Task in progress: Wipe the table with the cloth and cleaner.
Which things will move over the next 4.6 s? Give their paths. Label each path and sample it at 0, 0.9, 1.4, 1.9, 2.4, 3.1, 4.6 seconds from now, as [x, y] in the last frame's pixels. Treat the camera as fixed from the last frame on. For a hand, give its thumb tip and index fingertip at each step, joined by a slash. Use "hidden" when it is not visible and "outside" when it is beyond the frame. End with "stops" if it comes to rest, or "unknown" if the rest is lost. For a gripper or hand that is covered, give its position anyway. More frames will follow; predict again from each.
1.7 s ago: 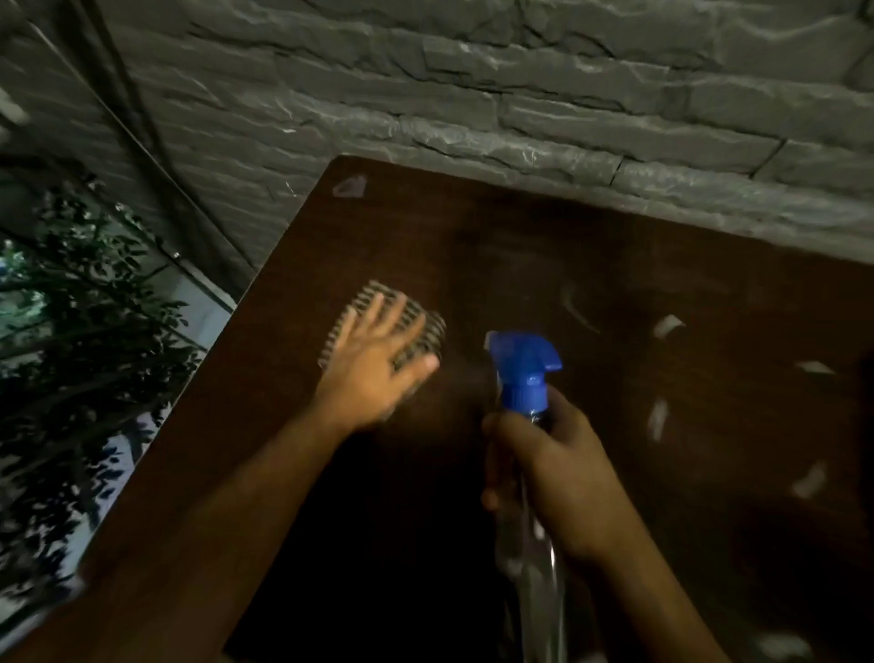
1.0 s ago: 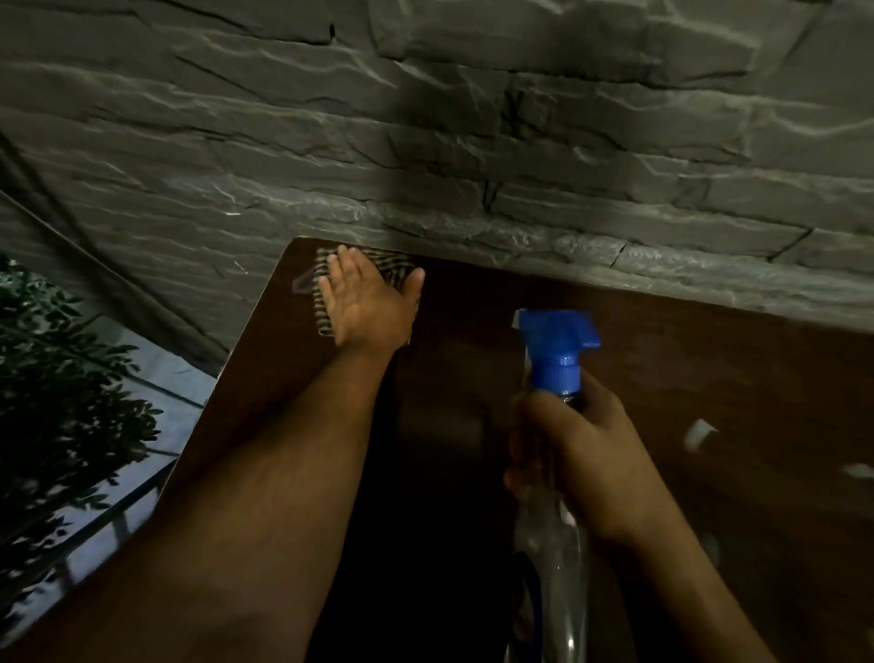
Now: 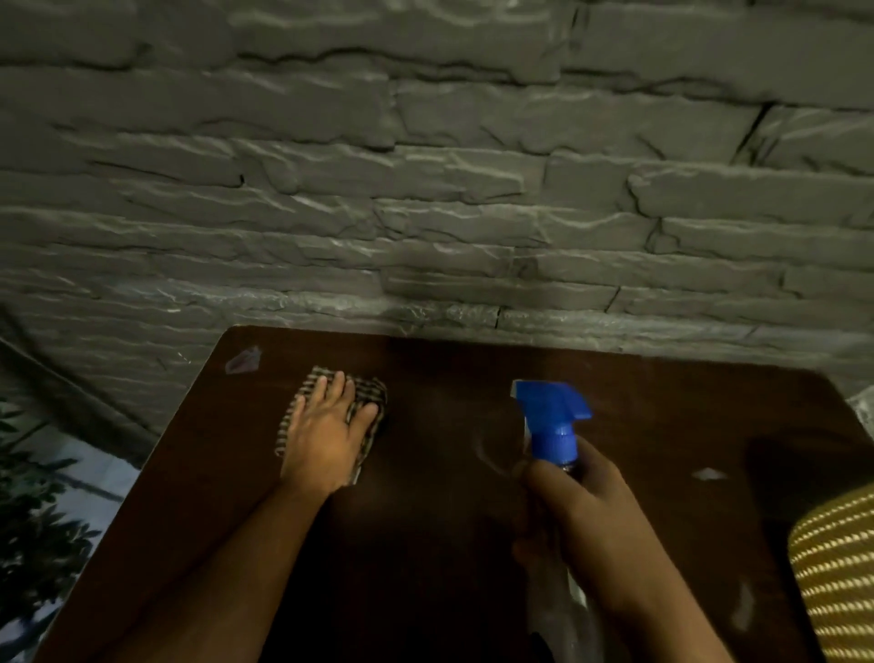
checkered cloth: [335, 417] [334, 406] [421, 373] [476, 394] [462, 415] [474, 425] [446, 411]
clear spray bottle with blue nozzle: [557, 540] [578, 658] [582, 593] [572, 555] [556, 541] [552, 615] outside
left hand: [368, 404]/[346, 379] [384, 411]/[342, 382] [475, 376]/[436, 349] [509, 411]/[485, 370] [485, 437]/[476, 390] [492, 447]/[487, 403] [487, 436]/[464, 394]
right hand: [510, 468]/[512, 454] [524, 583]/[530, 553] [531, 554]/[548, 511] [529, 515]/[545, 474] [511, 519]/[522, 483] [517, 500]/[520, 478] outside

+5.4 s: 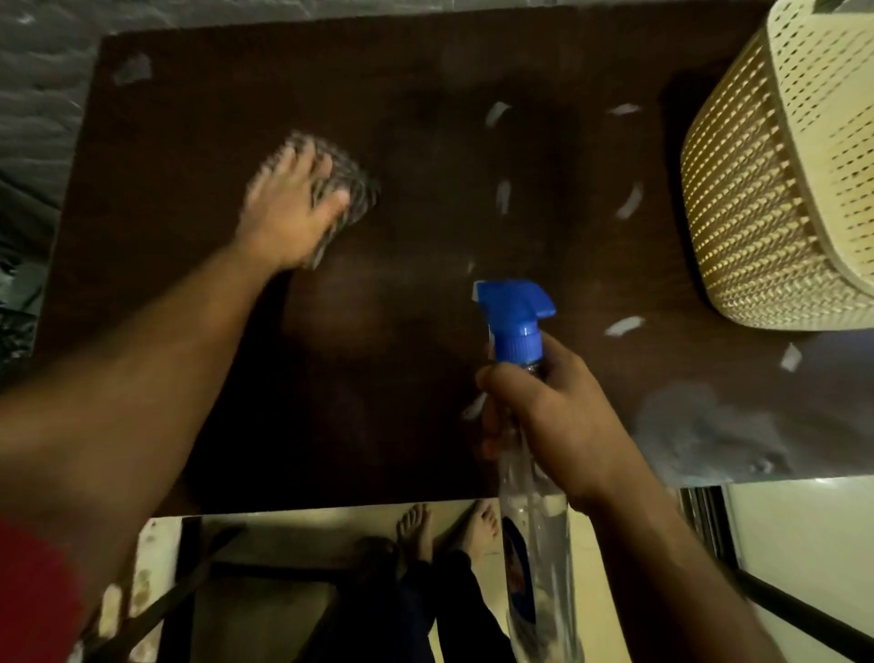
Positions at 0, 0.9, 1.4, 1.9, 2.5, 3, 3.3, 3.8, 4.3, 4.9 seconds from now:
checkered cloth: [320, 189] [410, 328] [463, 380] [460, 433] [413, 491] [486, 474] [378, 373] [405, 254] [419, 142] [427, 18]
clear spray bottle with blue nozzle: [527, 485] [534, 615] outside outside [591, 648] [608, 661] [605, 629] [554, 438] [537, 332] [516, 173]
left hand: [345, 187]/[322, 153] [442, 337]/[432, 283] [480, 387]/[474, 326] [490, 426]/[477, 359] [445, 498]/[430, 420] [513, 489]/[495, 410] [401, 359]/[377, 309] [432, 246]/[402, 206] [445, 153]/[416, 120] [460, 42]/[433, 16]
right hand: [474, 376]/[479, 357] [469, 514]/[475, 488] [527, 635]/[518, 571] [537, 605]/[536, 561] [547, 582]/[548, 543] [569, 597]/[567, 558] [571, 559]/[571, 517] [514, 344]/[519, 314] [498, 204]/[505, 184] [480, 19]/[486, 19]

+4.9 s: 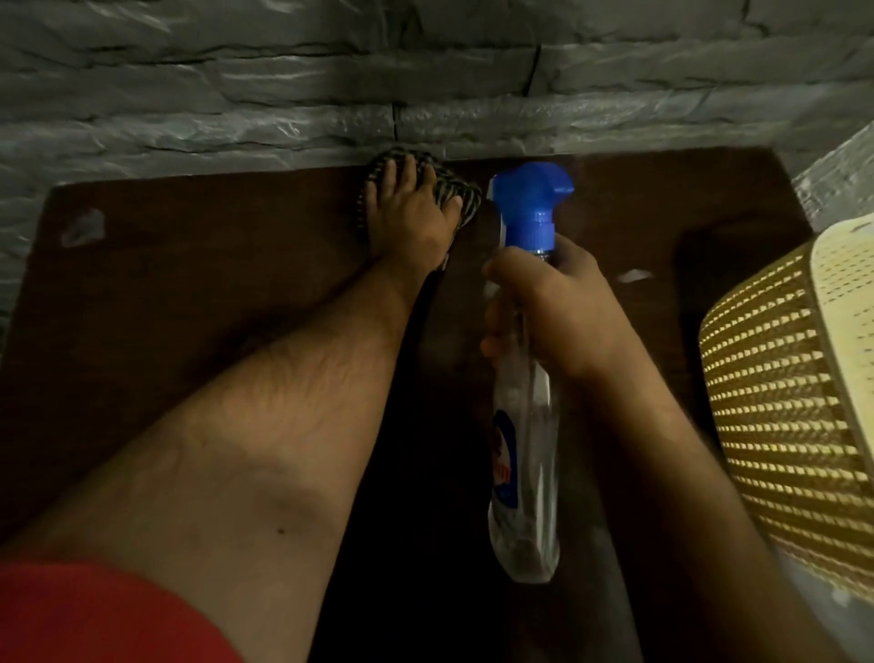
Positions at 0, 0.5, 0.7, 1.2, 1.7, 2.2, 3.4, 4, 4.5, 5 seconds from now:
checkered cloth: [418, 191] [399, 227] [427, 316] [570, 569] [648, 629] [648, 604] stops
clear spray bottle with blue nozzle: [524, 385] [644, 438] [798, 540] outside outside outside outside stops
cream plastic basket: [803, 403] [803, 403] [803, 403] [803, 403] [803, 403] [803, 403] [860, 324] [700, 198] [205, 289] [70, 278]
left hand: [453, 198]/[423, 165] [392, 186]/[388, 196] [419, 288]/[410, 289] [589, 552]/[574, 508] [693, 609]/[656, 576] [720, 559]/[708, 541] outside [650, 601]/[594, 289] outside outside
right hand: [486, 264]/[491, 256] [615, 326]/[630, 295] [791, 470]/[779, 383] outside outside outside outside outside [348, 420]/[349, 327] [153, 376]/[149, 309]

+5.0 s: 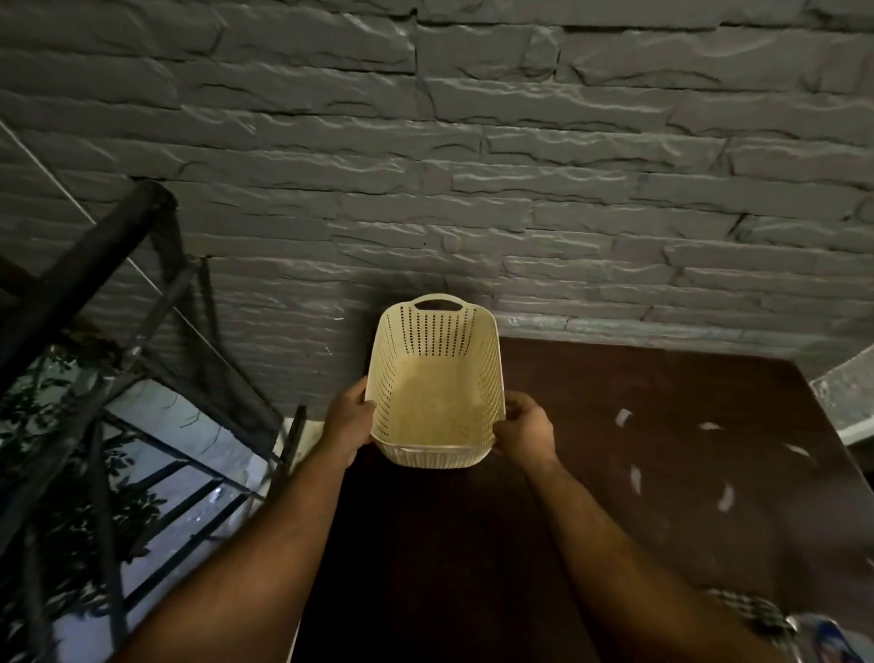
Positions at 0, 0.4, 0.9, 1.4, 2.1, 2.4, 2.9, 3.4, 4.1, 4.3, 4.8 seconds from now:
checkered cloth: [748, 612] [748, 612] [748, 612] [748, 612] [748, 612] [748, 612] [748, 612] [748, 612] [740, 641] [727, 630] [712, 595]
clear spray bottle with blue nozzle: [825, 640] [825, 640] [825, 640] [825, 640] [825, 640] [825, 640] [825, 640] [825, 640] outside outside [849, 608]
cream plastic basket: [434, 383] [426, 377] [427, 375] [430, 374] [428, 372] [417, 368] stops
left hand: [371, 404]/[383, 373] [362, 398]/[367, 369] [363, 392]/[366, 368] [365, 390]/[370, 364] [369, 382]/[356, 359] [387, 375]/[372, 351] [582, 436]/[576, 413] [780, 575]/[759, 539] outside/[740, 622] outside/[737, 629] [736, 606]/[711, 595]
right hand: [498, 433]/[495, 403] [481, 422]/[480, 394] [480, 425]/[482, 395] [481, 427]/[484, 396] [472, 411]/[501, 386] [482, 410]/[515, 378] [670, 432]/[682, 400] outside outside outside outside

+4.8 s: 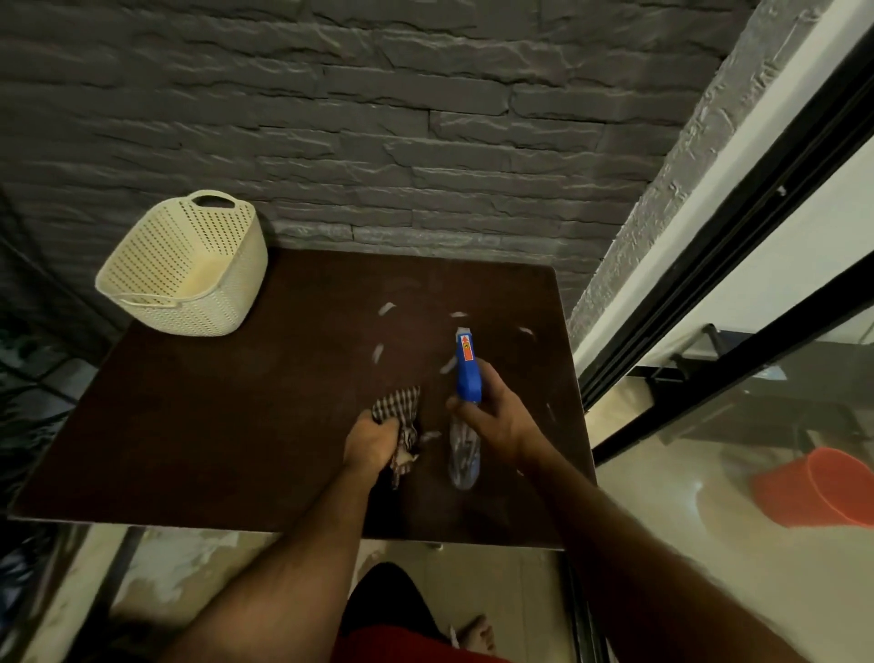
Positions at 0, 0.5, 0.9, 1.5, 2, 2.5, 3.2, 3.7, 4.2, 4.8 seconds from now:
checkered cloth: [399, 427] [343, 329] [315, 266] [343, 258] [376, 281] [373, 261] [370, 263] [409, 277] [410, 312] [355, 295]
clear spray bottle with blue nozzle: [466, 413] [440, 358] [428, 326] [440, 339] [451, 311] [455, 312] [454, 318] [439, 326] [443, 337] [457, 380]
left hand: [393, 422]/[388, 421] [323, 309]/[343, 312] [319, 249]/[313, 250] [347, 246]/[336, 249] [381, 280]/[377, 275] [387, 263]/[377, 256] [378, 269]/[374, 258] [417, 286]/[419, 275] [410, 320]/[420, 309] [360, 300]/[362, 286]
right hand: [450, 404]/[458, 357] [411, 306]/[413, 289] [400, 270]/[402, 270] [408, 290]/[408, 291] [427, 268]/[425, 268] [430, 255]/[429, 257] [427, 263]/[426, 263] [417, 271]/[416, 272] [423, 285]/[421, 283] [429, 324]/[429, 321]

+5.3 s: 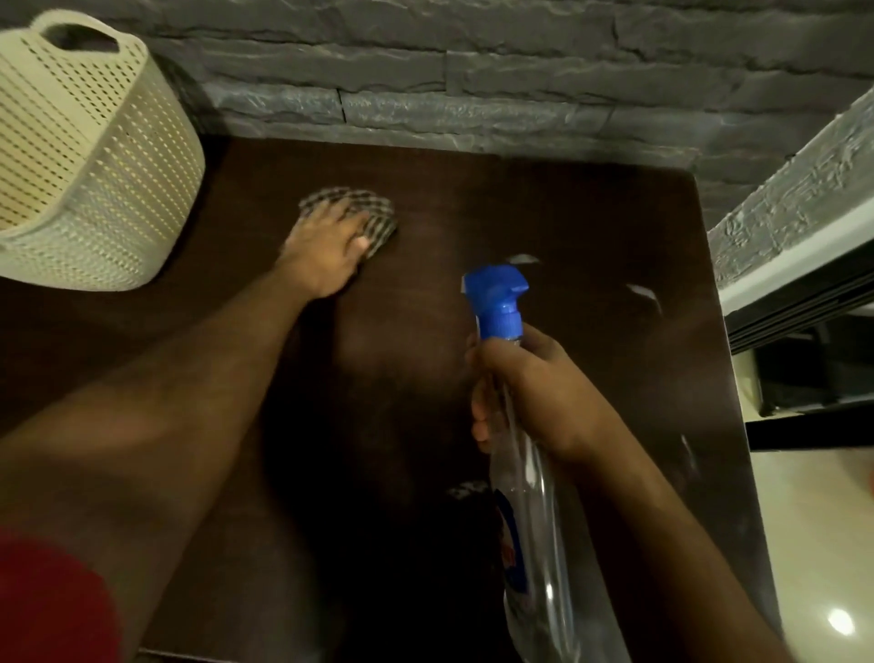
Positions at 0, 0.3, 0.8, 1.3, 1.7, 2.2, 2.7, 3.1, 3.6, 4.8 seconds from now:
checkered cloth: [350, 221] [360, 321] [347, 252] [387, 392] [401, 442] [382, 439] [335, 473] [354, 557] [347, 621] [404, 441]
clear spray bottle with blue nozzle: [519, 472] [484, 506] [435, 621] [486, 655] [507, 625] [519, 655] outside outside outside outside
left hand: [364, 239]/[361, 209] [357, 346]/[371, 312] [357, 268]/[361, 237] [385, 417]/[403, 374] [396, 467]/[418, 423] [375, 460]/[396, 414] [335, 501]/[355, 452] [352, 591]/[381, 542] outside/[366, 605] [419, 459]/[415, 411]
right hand: [466, 355]/[465, 344] [437, 388]/[437, 377] [380, 497]/[388, 473] [421, 515]/[421, 489] [448, 480]/[442, 468] [460, 509]/[456, 493] [474, 565]/[469, 533] [429, 626]/[429, 595] outside outside

